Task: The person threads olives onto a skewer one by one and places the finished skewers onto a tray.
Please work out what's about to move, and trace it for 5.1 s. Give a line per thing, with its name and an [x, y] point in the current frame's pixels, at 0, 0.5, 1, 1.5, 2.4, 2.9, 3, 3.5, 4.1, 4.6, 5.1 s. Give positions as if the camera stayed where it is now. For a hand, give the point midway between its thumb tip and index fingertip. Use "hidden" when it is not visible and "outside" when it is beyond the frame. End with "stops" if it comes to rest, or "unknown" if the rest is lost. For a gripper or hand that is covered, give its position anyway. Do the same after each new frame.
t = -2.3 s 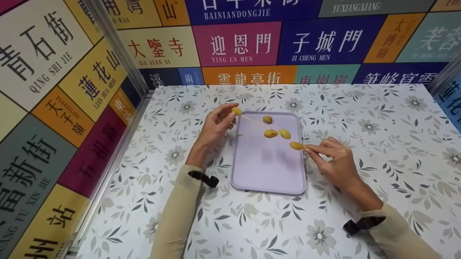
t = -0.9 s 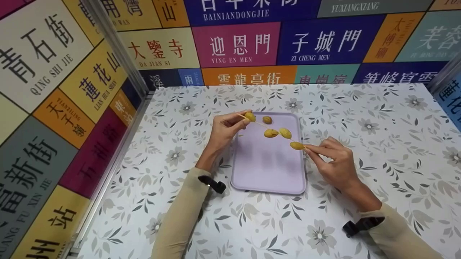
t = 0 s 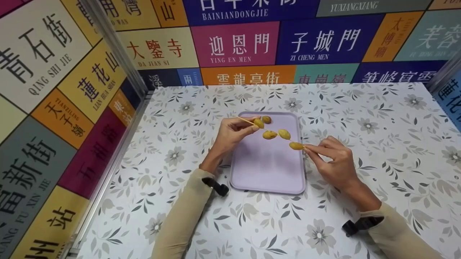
wooden skewer with olives: [282, 136] [282, 136] [283, 137] [282, 134] [293, 125] [292, 126] [291, 126] [292, 125] [292, 125] [287, 128] [284, 132]
yellow-green olive: [259, 123] [261, 123] [262, 124] [261, 121] [271, 109] [270, 109] [271, 110] [272, 109] [271, 109] [267, 114] [264, 118]
yellow-green olive: [267, 119] [267, 119] [267, 119] [267, 119] [266, 119] [267, 121] [267, 122] [267, 123] [255, 114] [241, 109] [237, 108]
left hand: [262, 121] [264, 120] [265, 121] [265, 121] [272, 118] [274, 117] [274, 117] [272, 118] [262, 109] [246, 104] [242, 103]
right hand: [310, 146] [308, 146] [308, 146] [310, 144] [318, 137] [317, 138] [317, 138] [318, 137] [317, 138] [314, 141] [312, 143]

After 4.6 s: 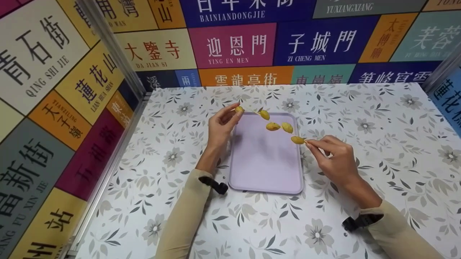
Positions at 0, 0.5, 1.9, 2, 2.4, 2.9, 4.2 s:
wooden skewer with olives: [285, 129] [282, 133] [282, 134] [282, 134] [282, 134] [281, 135] [275, 146]
yellow-green olive: [239, 110] [234, 109] [240, 117] [241, 118] [242, 120] [245, 121] [251, 115]
left hand: [244, 105] [240, 104] [248, 113] [249, 114] [251, 116] [254, 118] [257, 111]
right hand: [311, 141] [309, 143] [310, 143] [309, 142] [309, 143] [309, 145] [292, 167]

